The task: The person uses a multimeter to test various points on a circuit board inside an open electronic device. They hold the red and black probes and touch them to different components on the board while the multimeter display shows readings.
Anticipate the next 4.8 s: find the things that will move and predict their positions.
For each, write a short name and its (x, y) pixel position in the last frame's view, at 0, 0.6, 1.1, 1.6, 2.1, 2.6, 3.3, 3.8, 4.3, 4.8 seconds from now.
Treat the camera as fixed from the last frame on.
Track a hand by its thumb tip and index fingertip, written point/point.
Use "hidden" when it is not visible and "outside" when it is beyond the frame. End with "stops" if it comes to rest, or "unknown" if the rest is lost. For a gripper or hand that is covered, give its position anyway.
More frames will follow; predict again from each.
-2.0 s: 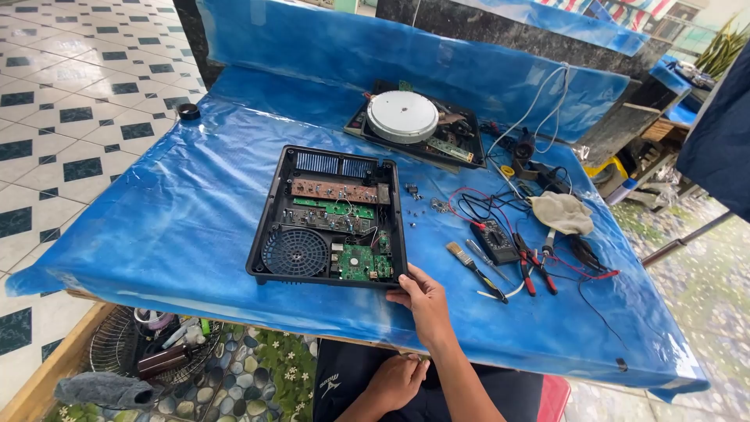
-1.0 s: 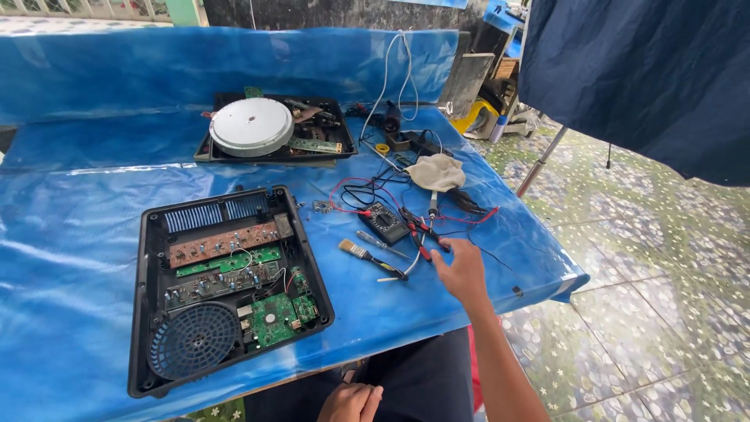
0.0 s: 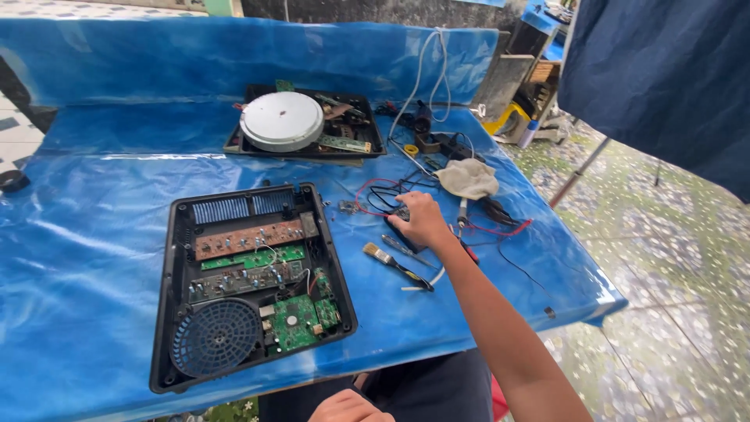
black digital multimeter: (404, 232) (404, 215) (409, 209) (427, 179) (568, 71) outside (465, 159) (381, 196) (387, 205) (386, 207)
red test probe with lead: (520, 227) (520, 227) (520, 227) (510, 228) (490, 234) (398, 173) (243, 173) (216, 203) (192, 230) (206, 203)
black test probe with lead: hidden hidden hidden hidden hidden hidden (238, 143) (235, 149) (232, 154) (229, 159)
left hand: (394, 410)/outside (340, 247)/(335, 195) (398, 196)/(389, 199) (418, 110)/(401, 130) (411, 131)/(396, 154) outside/(413, 30) outside/(217, 16) (293, 62)/(259, 94) (299, 64)/(262, 97) (288, 64)/(255, 100)
right hand: (387, 218)/(395, 198) (374, 193)/(376, 194) (400, 193)/(397, 185) (413, 194)/(420, 186) (577, 95)/(576, 39) (735, 16)/(743, 38) (459, 172)/(455, 153) (365, 202)/(386, 181) (382, 202)/(380, 198) (384, 201)/(380, 196)

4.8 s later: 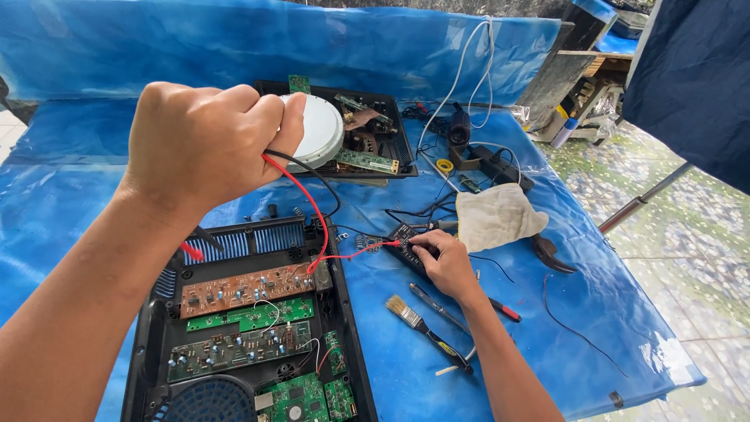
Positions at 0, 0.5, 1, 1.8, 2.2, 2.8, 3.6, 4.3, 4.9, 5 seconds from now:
red test probe with lead: (192, 251) (172, 296) (264, 316) (193, 289) (158, 237) (146, 257) (149, 266) (111, 297) (131, 301) (135, 302)
black test probe with lead: (207, 238) (245, 268) (278, 294) (230, 261) (195, 229) (167, 252) (167, 258) (165, 284) (170, 285) (171, 286)
left hand: (298, 94)/(247, 148) (298, 121)/(279, 148) (327, 117)/(319, 160) (265, 200)/(231, 142) (182, 233)/(183, 233) (170, 262)/(179, 266) (167, 270)/(173, 269) (136, 271)/(129, 293) (135, 270)/(134, 295) (141, 269)/(139, 295)
right hand: (414, 248)/(408, 240) (415, 248)/(409, 242) (258, 265)/(262, 255) (230, 225)/(236, 253) (171, 235)/(167, 238) (154, 264)/(147, 259) (153, 259)/(146, 258) (167, 270)/(167, 272) (166, 271)/(177, 275) (166, 271)/(178, 275)

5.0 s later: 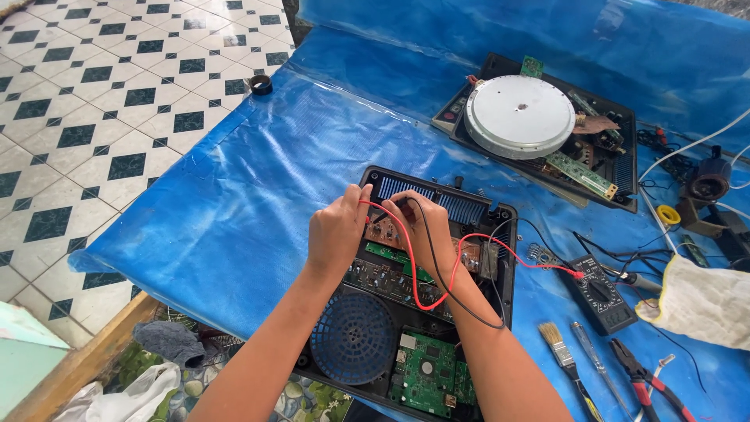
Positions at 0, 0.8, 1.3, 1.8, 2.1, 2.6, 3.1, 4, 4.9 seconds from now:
red test probe with lead: (364, 216) (366, 224) (359, 230) (362, 231) (365, 233) (368, 237) (364, 234) stops
left hand: (371, 191)/(358, 209) (362, 192)/(355, 224) (380, 212)/(363, 231) (379, 209)/(363, 233) (379, 212)/(366, 236) (381, 215)/(368, 235) (377, 212)/(365, 234) stops

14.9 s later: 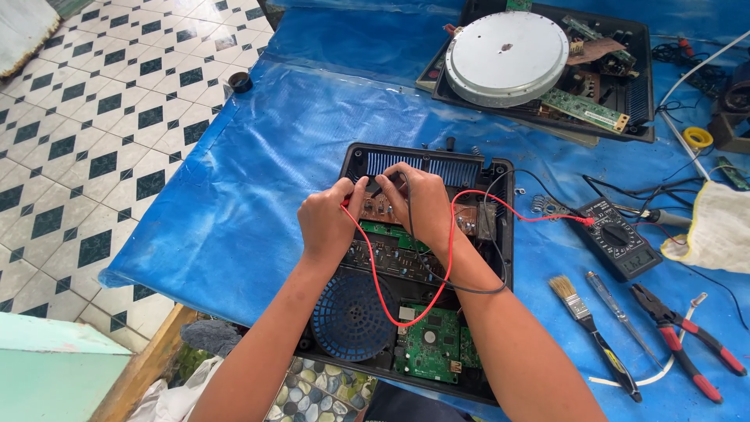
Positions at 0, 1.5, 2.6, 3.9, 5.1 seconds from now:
left hand: (363, 181)/(354, 206) (352, 188)/(348, 219) stops
right hand: (381, 179)/(381, 182) (375, 181)/(375, 186) (372, 186)/(372, 189) stops

